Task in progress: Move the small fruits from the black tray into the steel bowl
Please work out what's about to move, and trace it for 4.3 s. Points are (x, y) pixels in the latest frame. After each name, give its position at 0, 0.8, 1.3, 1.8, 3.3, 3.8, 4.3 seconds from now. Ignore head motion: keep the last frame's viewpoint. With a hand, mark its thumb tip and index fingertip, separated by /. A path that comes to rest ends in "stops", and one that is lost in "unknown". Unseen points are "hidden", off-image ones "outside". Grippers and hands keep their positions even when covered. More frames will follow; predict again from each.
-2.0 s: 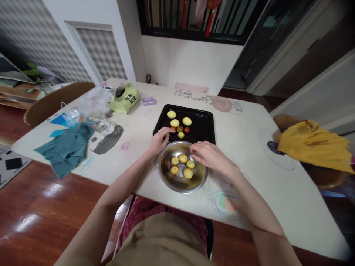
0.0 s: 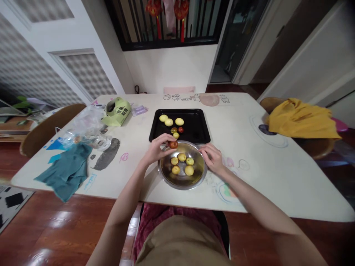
small dark red fruit: (173, 145) (181, 163) (183, 164) stops
small yellow-green fruit: (176, 135) (176, 135) (176, 135) (176, 135) (175, 137) (169, 133) (181, 164)
left hand: (176, 149)/(176, 143) (180, 168)/(188, 164) (179, 169)/(189, 164) (181, 167)/(187, 166) (177, 138)/(179, 139) (172, 135)/(173, 133) (185, 171)/(189, 165)
right hand: (202, 151)/(197, 155) (201, 157)/(193, 160) stops

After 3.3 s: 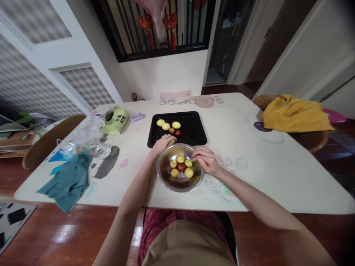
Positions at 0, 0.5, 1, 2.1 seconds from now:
small yellow-green fruit: (172, 140) (167, 137) (179, 166) (180, 177)
left hand: (175, 141)/(177, 142) (169, 138)/(171, 136) (183, 173)/(187, 167) (184, 176)/(186, 176)

